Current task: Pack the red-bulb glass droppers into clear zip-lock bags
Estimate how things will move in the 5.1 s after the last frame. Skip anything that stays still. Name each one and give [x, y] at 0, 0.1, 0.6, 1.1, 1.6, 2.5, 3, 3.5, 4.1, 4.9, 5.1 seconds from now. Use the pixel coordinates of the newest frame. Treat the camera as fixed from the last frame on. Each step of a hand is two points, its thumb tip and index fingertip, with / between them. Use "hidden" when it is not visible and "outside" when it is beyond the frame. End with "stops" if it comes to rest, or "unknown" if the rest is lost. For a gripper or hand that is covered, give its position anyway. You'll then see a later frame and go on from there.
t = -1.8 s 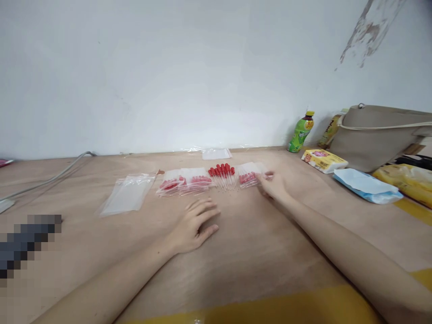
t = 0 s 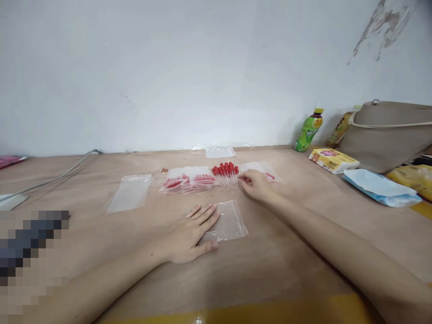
red-bulb glass dropper: hidden hidden [236, 172] [255, 191] [240, 214] [230, 224] stops
red-bulb glass dropper: hidden hidden hidden hidden hidden hidden hidden hidden [238, 174] [261, 184] [261, 193]
right hand: [242, 180]/[238, 180] [237, 173]/[234, 171] [229, 164]/[229, 165] [261, 171]/[264, 175] [249, 213]/[252, 208] [242, 218]/[245, 224] [241, 218]/[244, 218] [244, 210]/[246, 208] [238, 171]/[240, 172] [259, 174]/[269, 167] [258, 188]/[268, 178]

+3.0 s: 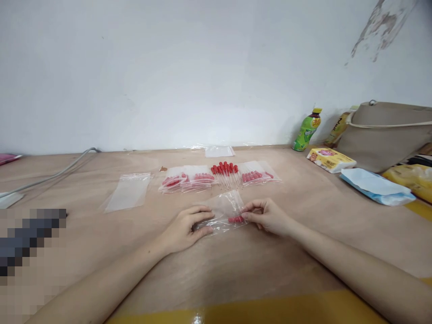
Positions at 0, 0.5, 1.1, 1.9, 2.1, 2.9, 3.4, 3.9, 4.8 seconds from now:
red-bulb glass dropper: hidden hidden [237, 174] [259, 183] [259, 191] [233, 215] [227, 218] stops
right hand: [240, 216]/[243, 216] [243, 208]/[245, 207] [237, 170]/[239, 171] [258, 173]/[267, 166] [257, 187]/[267, 177] [245, 216]/[240, 211] [244, 221]/[239, 216] [247, 199]/[245, 196] [243, 154]/[243, 159]

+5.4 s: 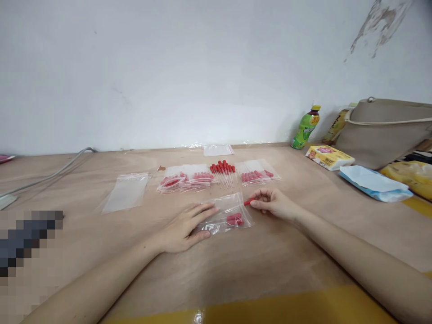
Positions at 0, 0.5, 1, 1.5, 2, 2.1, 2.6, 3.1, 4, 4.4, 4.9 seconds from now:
red-bulb glass dropper: [243, 204] [237, 208] [225, 214] stops
red-bulb glass dropper: hidden hidden hidden hidden [232, 174] [233, 173] [257, 189] [243, 199] [231, 207] [225, 208] [225, 210]
right hand: [249, 203]/[251, 199] [242, 210]/[241, 209] [237, 203]/[240, 211] [247, 195]/[248, 189] [231, 170]/[233, 167] [231, 171]/[232, 170] [259, 172]/[265, 170] [249, 193]/[252, 194] [240, 205]/[241, 202] [233, 204]/[234, 206] [243, 172]/[245, 175]

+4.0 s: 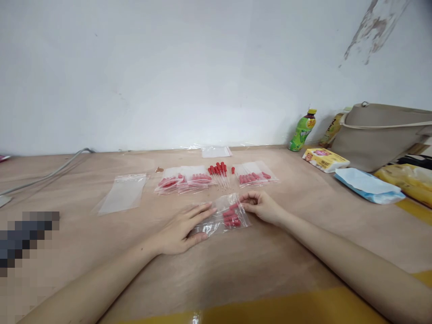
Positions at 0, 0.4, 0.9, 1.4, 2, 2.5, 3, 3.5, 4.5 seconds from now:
red-bulb glass dropper: [234, 176] [234, 176] [234, 176] [235, 168] [255, 190] [236, 201] [232, 204] [223, 207] [221, 208]
right hand: [238, 206]/[240, 204] [232, 206]/[233, 208] [242, 174]/[243, 177] [232, 165]/[236, 168] [255, 184]/[263, 179] [245, 198]/[248, 197] [239, 205]/[237, 202] [233, 202]/[237, 204] [232, 208]/[234, 211]

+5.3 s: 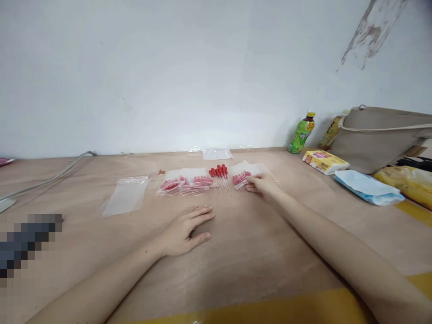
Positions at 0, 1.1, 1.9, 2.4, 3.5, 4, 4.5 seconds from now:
clear zip-lock bag: [126, 195] [131, 183] [223, 224] [222, 224] hidden [220, 221] [221, 220]
red-bulb glass dropper: hidden hidden hidden [227, 175] [237, 210] [228, 219] [227, 221]
left hand: [208, 236]/[216, 215] [142, 184]/[150, 179] [211, 241]/[220, 217] [214, 242]/[220, 218] unknown
right hand: [246, 177]/[248, 179] [239, 196]/[247, 204] [233, 171]/[233, 173] [222, 163]/[223, 166] [247, 200]/[250, 201] [239, 219]/[240, 216] [242, 223]/[240, 217]

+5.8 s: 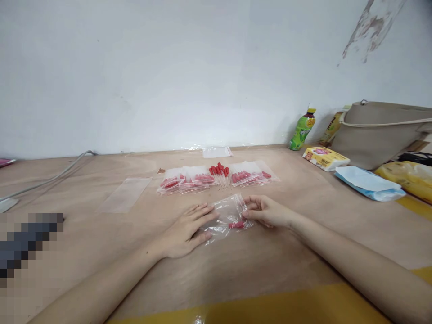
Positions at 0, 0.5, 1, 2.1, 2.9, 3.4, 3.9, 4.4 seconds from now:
red-bulb glass dropper: hidden [226, 173] [228, 168] [235, 216] [229, 220] stops
red-bulb glass dropper: hidden hidden hidden hidden hidden [225, 173] [260, 178] [246, 202]
right hand: [242, 214]/[240, 208] [221, 173]/[223, 169] [225, 168]/[226, 161] [247, 214]/[243, 212] [235, 172]/[232, 173] [222, 163]/[224, 166] [267, 161]/[269, 165] [254, 192]/[256, 194]

